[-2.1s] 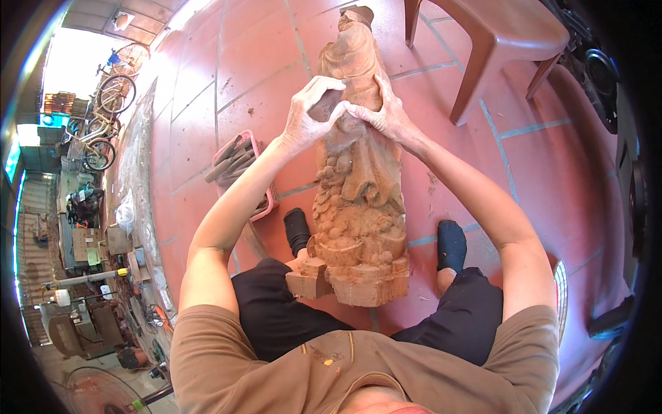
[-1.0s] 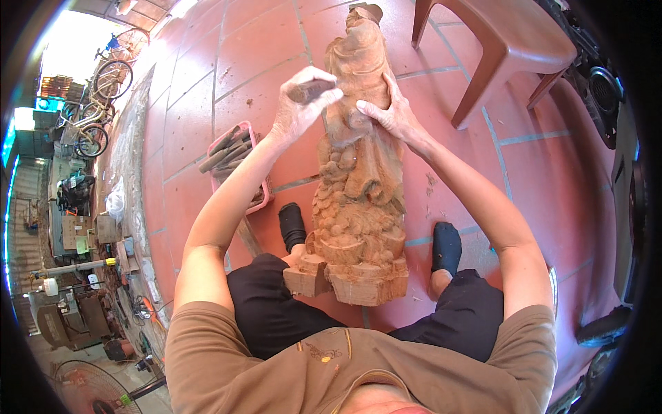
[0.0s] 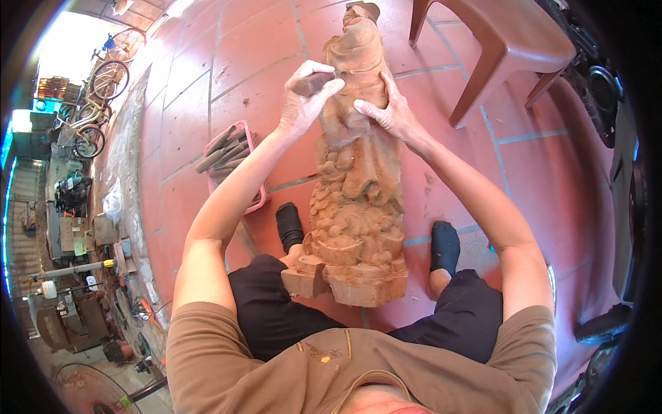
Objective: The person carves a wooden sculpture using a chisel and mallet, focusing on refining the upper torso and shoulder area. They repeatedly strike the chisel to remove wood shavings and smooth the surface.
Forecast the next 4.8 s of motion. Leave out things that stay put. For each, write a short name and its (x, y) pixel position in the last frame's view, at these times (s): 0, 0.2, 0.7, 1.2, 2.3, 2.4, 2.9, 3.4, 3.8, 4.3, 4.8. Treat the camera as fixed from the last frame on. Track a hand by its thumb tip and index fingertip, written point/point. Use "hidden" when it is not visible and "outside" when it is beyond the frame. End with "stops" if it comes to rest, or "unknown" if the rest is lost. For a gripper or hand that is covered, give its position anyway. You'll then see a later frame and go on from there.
wood-handled carving chisel: (317, 82) (319, 88) (318, 91) (327, 106) (333, 104) (336, 106) (323, 76) (321, 94) (338, 45) (355, 43) (343, 50)
left hand: (343, 86)/(334, 77) (344, 92)/(335, 80) (345, 95)/(336, 86) (349, 107)/(340, 93) (359, 108)/(351, 92) (360, 112)/(353, 96) (348, 88)/(341, 75) (348, 98)/(342, 88) (359, 50)/(353, 46) (374, 45)/(368, 44) (361, 52)/(357, 51)

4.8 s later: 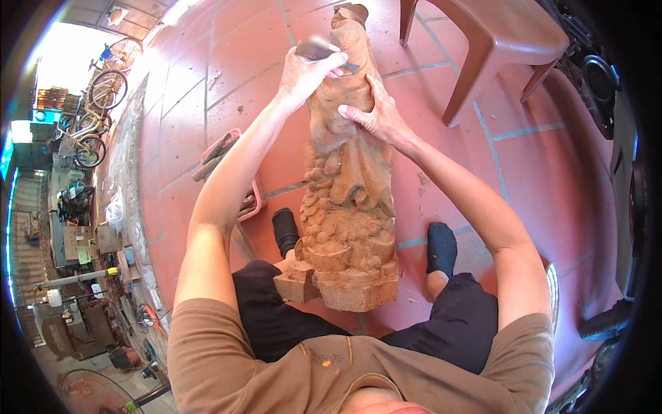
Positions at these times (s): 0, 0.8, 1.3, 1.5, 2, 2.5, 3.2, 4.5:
wood-handled carving chisel: (326, 55) (311, 51) (329, 53) (324, 55) (289, 60) (332, 50) (305, 58) (305, 57)
left hand: (343, 56)/(340, 55) (332, 48)/(330, 48) (347, 49)/(345, 50) (340, 55)/(340, 55) (311, 61)/(310, 63) (352, 45)/(349, 48) (323, 55)/(324, 57) (325, 54)/(327, 56)

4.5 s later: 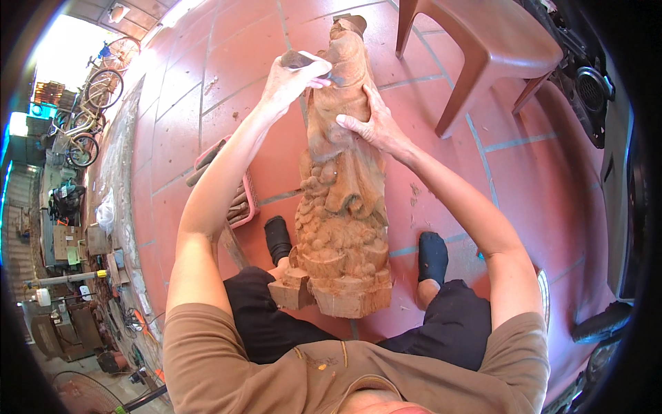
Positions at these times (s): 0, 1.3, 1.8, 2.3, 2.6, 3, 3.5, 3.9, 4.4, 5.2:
wood-handled carving chisel: (306, 65) (252, 87) (262, 85) (273, 87) (281, 89) (294, 90) (304, 92) (296, 108) (299, 103) (302, 110)
left hand: (325, 64)/(327, 65) (270, 80)/(271, 81) (281, 80)/(280, 77) (294, 84)/(292, 81) (303, 91)/(299, 83) (315, 95)/(311, 88) (324, 95)/(319, 86) (316, 111)/(313, 98) (322, 108)/(317, 95) (325, 112)/(318, 99)
right hand: (338, 120)/(366, 83) (361, 81)/(364, 62) (332, 115)/(325, 98) (359, 101)/(356, 91) (385, 97)/(372, 83) (372, 117)/(349, 101) (345, 147)/(336, 122) (360, 127)/(373, 94) (357, 123)/(373, 95) (346, 124)/(366, 91)

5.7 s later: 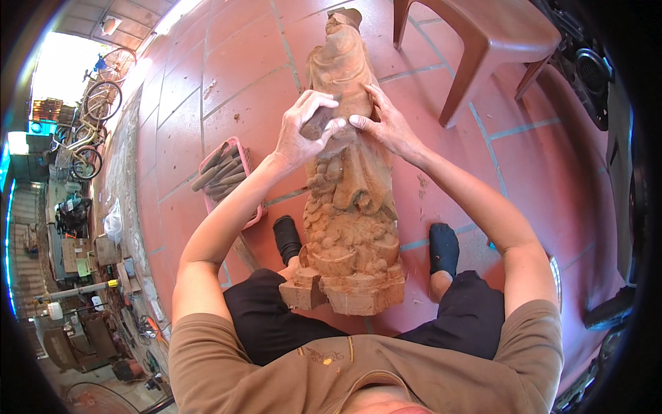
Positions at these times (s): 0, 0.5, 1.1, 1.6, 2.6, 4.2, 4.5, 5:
wood-handled carving chisel: (319, 121) (319, 117) (320, 108) (326, 124) (321, 100) (338, 100) (366, 98) (393, 85)
left hand: (342, 123)/(335, 106) (344, 124)/(337, 106) (342, 111)/(335, 95) (345, 126)/(342, 109) (347, 107)/(338, 89) (356, 105)/(343, 91) (362, 107)/(352, 82) (348, 137)/(339, 111)

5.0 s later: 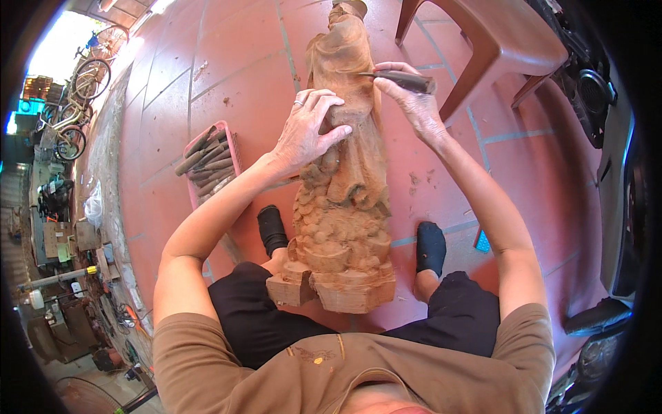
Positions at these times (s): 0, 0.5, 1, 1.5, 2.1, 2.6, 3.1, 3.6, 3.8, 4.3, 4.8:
wood-handled carving chisel: (398, 80) (394, 74) (397, 71) (417, 66) (410, 73) (409, 71) (407, 80) (407, 83) stops
right hand: (377, 78)/(377, 72) (367, 79)/(368, 75) (375, 71)/(374, 67) (400, 59)/(396, 58) (395, 63)/(393, 63) (399, 59)/(395, 60) (393, 66)/(392, 69) (392, 68)/(391, 70) (389, 74)/(388, 73) (383, 78)/(383, 73) (381, 83)/(380, 77)

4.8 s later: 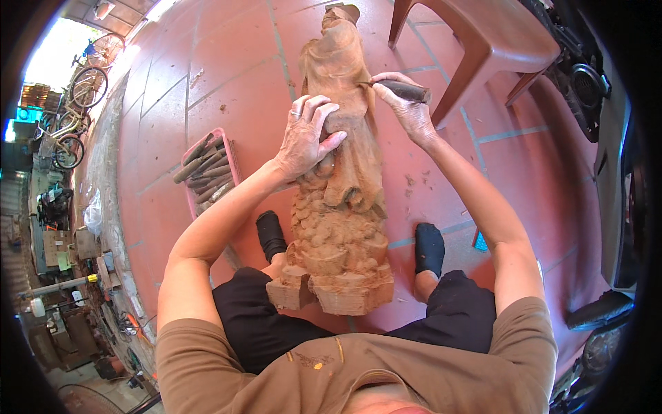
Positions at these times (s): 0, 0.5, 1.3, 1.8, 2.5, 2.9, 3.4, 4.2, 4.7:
wood-handled carving chisel: (398, 89) (392, 100) (394, 81) (385, 89) (378, 100) (379, 99) (373, 100) (377, 75) (369, 78)
right hand: (374, 86)/(373, 80) (373, 97)/(372, 87) (374, 82)/(373, 76) (366, 94)/(366, 84) (361, 98)/(358, 91) (360, 96)/(359, 88) (353, 95)/(352, 86) (353, 80)/(353, 76) (348, 81)/(348, 76)

